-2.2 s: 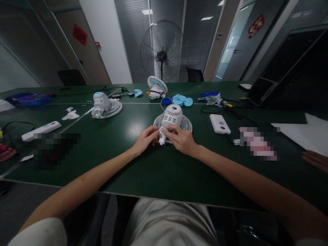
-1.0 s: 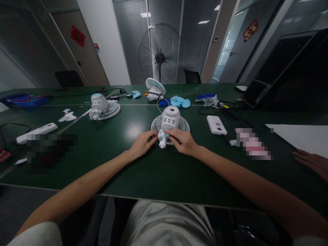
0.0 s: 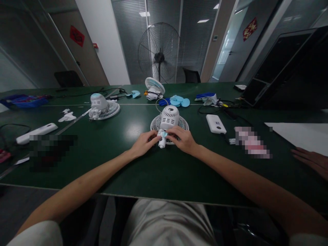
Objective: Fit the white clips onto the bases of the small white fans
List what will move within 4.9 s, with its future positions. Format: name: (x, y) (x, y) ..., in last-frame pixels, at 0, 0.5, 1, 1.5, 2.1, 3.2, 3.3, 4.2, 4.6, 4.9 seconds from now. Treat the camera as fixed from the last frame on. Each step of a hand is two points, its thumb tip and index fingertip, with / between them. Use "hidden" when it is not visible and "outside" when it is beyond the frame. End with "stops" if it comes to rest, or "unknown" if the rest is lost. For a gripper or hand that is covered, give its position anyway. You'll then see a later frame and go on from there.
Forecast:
left hand: (161, 138)/(160, 140) (161, 137)/(159, 142) (163, 138)/(158, 140) (162, 139)/(163, 132) stops

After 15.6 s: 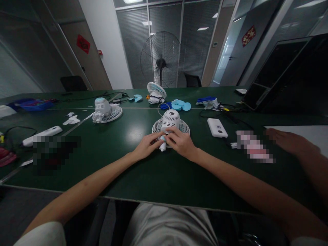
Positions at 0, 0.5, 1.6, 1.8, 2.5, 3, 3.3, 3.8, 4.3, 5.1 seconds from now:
right hand: (167, 139)/(166, 137) (168, 141)/(163, 134) (166, 140)/(167, 138) (165, 137)/(167, 139) (164, 136)/(166, 142) (169, 141)/(166, 137) (164, 137)/(165, 145) (165, 136)/(165, 141) stops

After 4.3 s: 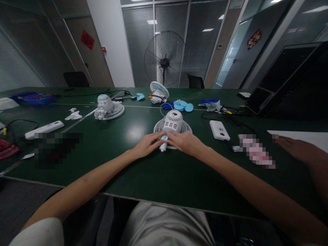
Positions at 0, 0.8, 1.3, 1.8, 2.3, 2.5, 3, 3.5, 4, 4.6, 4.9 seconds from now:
right hand: (167, 143)/(166, 138) (166, 139)/(166, 140) (166, 144)/(165, 138) (165, 142)/(167, 135) (166, 143)/(166, 135) (166, 136)/(166, 142) (167, 144)/(168, 139) (166, 141)/(167, 135) (166, 138)/(167, 145) (166, 137)/(167, 142) (167, 145)/(166, 138)

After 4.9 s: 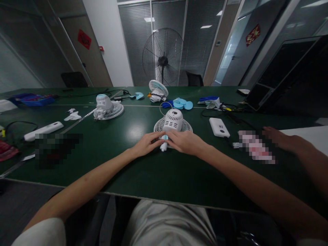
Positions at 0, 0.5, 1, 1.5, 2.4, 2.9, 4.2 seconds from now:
right hand: (167, 143)/(166, 136) (166, 137)/(167, 136) (167, 139)/(169, 139) (169, 141)/(167, 138) (166, 136)/(168, 143) (165, 136)/(167, 140) (170, 142)/(171, 148)

